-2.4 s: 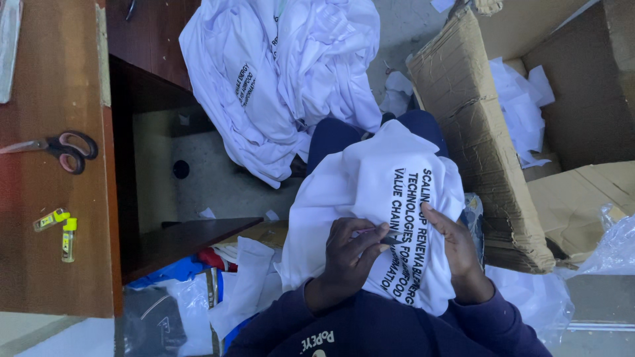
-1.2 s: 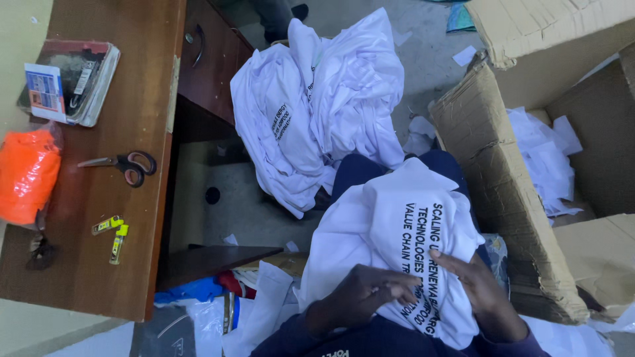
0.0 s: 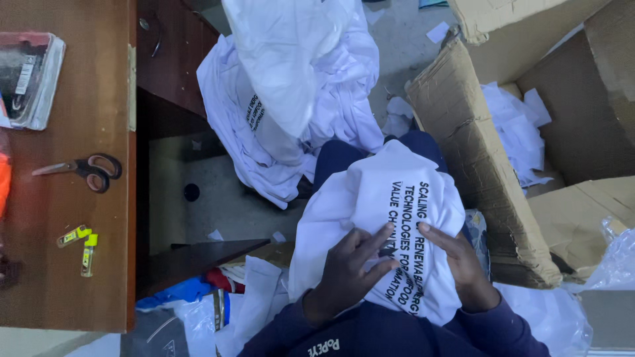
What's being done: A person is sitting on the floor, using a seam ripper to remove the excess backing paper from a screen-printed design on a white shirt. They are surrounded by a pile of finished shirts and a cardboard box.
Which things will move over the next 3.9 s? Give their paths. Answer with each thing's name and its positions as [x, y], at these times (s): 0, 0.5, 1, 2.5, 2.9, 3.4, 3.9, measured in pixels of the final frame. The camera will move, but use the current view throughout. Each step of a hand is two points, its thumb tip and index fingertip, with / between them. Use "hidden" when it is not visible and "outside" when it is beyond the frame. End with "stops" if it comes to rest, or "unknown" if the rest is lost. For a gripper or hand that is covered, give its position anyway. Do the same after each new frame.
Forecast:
white shirt with black lettering: [382, 223] [377, 234] [378, 240] [375, 262] stops
plain white garment: [286, 55] [286, 55] [309, 45] [329, 143] [336, 155] [346, 179] [344, 181]
small metal seam ripper: [385, 252] [344, 228] hidden [365, 218] hidden hidden hidden
left hand: [396, 262]/[389, 226] [359, 220]/[374, 212] [299, 61]/[297, 28] [356, 227]/[364, 225] [363, 272]/[361, 267] [340, 240]/[357, 220] [325, 252]/[338, 242]
right hand: [424, 256]/[421, 226] [418, 256]/[413, 233] [417, 260]/[416, 231] [385, 214]/[390, 219] [406, 244]/[406, 236] [395, 224]/[378, 214] [393, 217]/[375, 210]

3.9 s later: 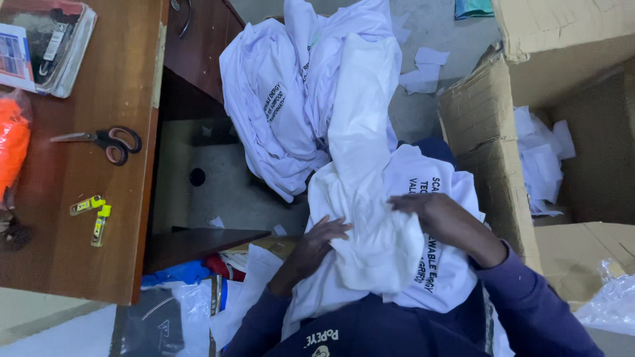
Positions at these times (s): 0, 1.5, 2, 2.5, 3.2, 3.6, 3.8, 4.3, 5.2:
white shirt with black lettering: [429, 243] [429, 243] [429, 243] [435, 215] [415, 220] [411, 225] [398, 222] [409, 217] [407, 220]
plain white garment: [362, 178] [404, 188] [565, 163] [612, 188] [622, 118] stops
small metal seam ripper: hidden [292, 170] [334, 218] [382, 272] [391, 269] [397, 276] [400, 279] [408, 288] [414, 296]
left hand: [337, 247]/[350, 238] [313, 169]/[318, 165] [376, 207]/[393, 194] [404, 286]/[411, 273] [397, 271]/[403, 266] [399, 291]/[409, 288] [389, 283]/[411, 286] [410, 286]/[424, 285] [411, 301]/[446, 277]
right hand: [409, 219]/[391, 210] [480, 171]/[485, 157] [411, 196]/[436, 163] [562, 199]/[585, 197] [491, 246]/[469, 250] [446, 250]/[429, 225] [442, 240]/[426, 220] [422, 261]/[408, 234] [437, 251]/[421, 246]

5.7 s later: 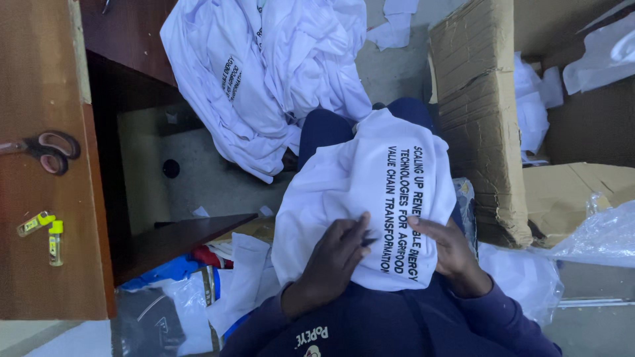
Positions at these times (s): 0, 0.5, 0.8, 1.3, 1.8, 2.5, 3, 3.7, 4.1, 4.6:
small metal seam ripper: [365, 241] [376, 254] [378, 255] [378, 256] [379, 255] [376, 249] [378, 242] [381, 232] [391, 218] [391, 213]
left hand: [364, 249]/[366, 215] [372, 258]/[376, 242] [375, 259]/[377, 242] [375, 260]/[377, 241] [375, 256]/[377, 244] [372, 255]/[371, 236] [339, 210]/[339, 181] [391, 242]/[387, 204] [389, 225]/[388, 197] [391, 220]/[393, 196]
right hand: [413, 223]/[402, 200] [395, 250]/[382, 211] [395, 247]/[390, 207] [395, 248]/[392, 210] [397, 246]/[389, 209] [406, 237]/[397, 208] [399, 249]/[398, 206] [416, 201]/[411, 180] [406, 220]/[401, 196] [391, 220]/[397, 195]

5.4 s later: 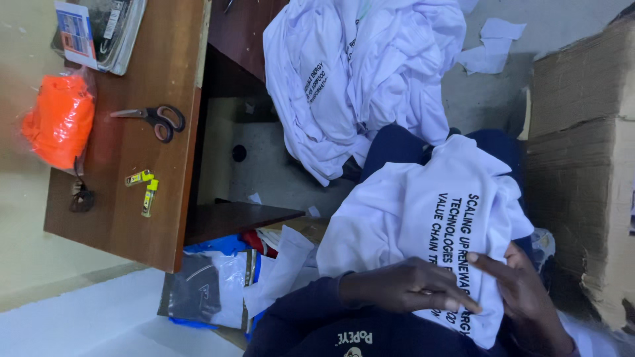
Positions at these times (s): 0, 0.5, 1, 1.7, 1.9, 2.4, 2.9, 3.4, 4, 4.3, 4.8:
white shirt with black lettering: [429, 226] [441, 226] [448, 226] [441, 216] [441, 216] [439, 218] [443, 213] [449, 216] [438, 216] [430, 216] [428, 216]
small metal seam ripper: hidden hidden [418, 226] [442, 242] [442, 243] [443, 245] [446, 241] [455, 249] [458, 246] [450, 243] [439, 246]
left hand: [456, 308]/[479, 306] [452, 295]/[489, 291] [441, 241]/[437, 200] [434, 247]/[444, 223] [433, 249]/[446, 225] [440, 246]/[450, 230] [443, 247]/[450, 224] [454, 254]/[462, 233] [453, 250]/[463, 240] [449, 252]/[456, 234] [443, 247]/[451, 230]
right hand: [466, 256]/[460, 229] [528, 235]/[517, 227] [474, 217]/[469, 207] [483, 227]/[475, 204] [482, 228]/[474, 208] [484, 230]/[472, 216] [488, 223]/[482, 220] [488, 222]/[486, 227] [479, 227]/[489, 230] [478, 232]/[472, 220] [487, 226]/[475, 214]

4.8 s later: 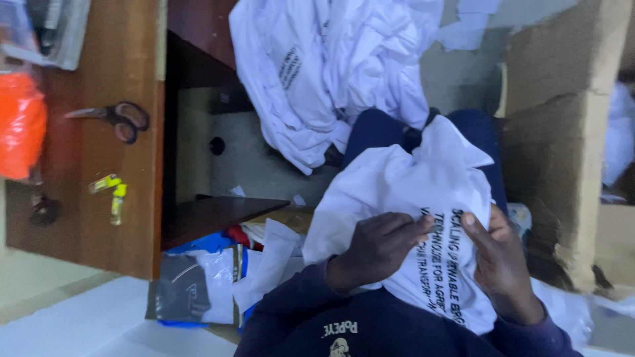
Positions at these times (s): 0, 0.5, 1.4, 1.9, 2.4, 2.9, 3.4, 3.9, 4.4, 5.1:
white shirt with black lettering: [409, 206] [420, 210] [408, 211] [413, 211] [414, 211] [415, 211] [417, 209] [420, 209] [419, 208] [424, 212]
small metal seam ripper: [421, 236] [436, 244] [433, 244] [434, 245] [437, 243] [438, 239] [429, 241] [434, 238] [428, 238] [406, 231]
left hand: [424, 236]/[432, 220] [432, 249]/[439, 225] [427, 251]/[433, 225] [429, 252]/[435, 226] [430, 250]/[436, 227] [426, 242]/[432, 229] [425, 247]/[432, 222] [425, 240]/[434, 230] [425, 241]/[436, 225] [425, 247]/[428, 214]
right hand: [466, 213]/[454, 200] [466, 221]/[462, 203] [461, 222]/[457, 212] [462, 221]/[457, 202] [460, 220]/[454, 203] [457, 225]/[453, 205] [456, 231]/[458, 218] [448, 223]/[463, 232] [447, 220]/[462, 229] [474, 216]/[459, 205]

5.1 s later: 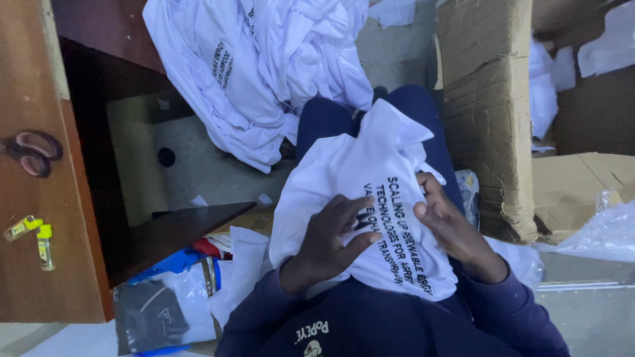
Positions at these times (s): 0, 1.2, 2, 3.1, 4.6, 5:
small metal seam ripper: [357, 223] hidden [386, 214] [381, 227] stops
left hand: [377, 236]/[375, 202] [407, 288]/[438, 287] [381, 224]/[378, 196] [372, 232]/[378, 208] [370, 234]/[383, 214] [370, 234]/[382, 214]
right hand: [418, 197]/[405, 186] [437, 199]/[410, 195] [420, 205]/[418, 168] [432, 242]/[428, 217] [427, 243]/[425, 214] [428, 242]/[423, 213]

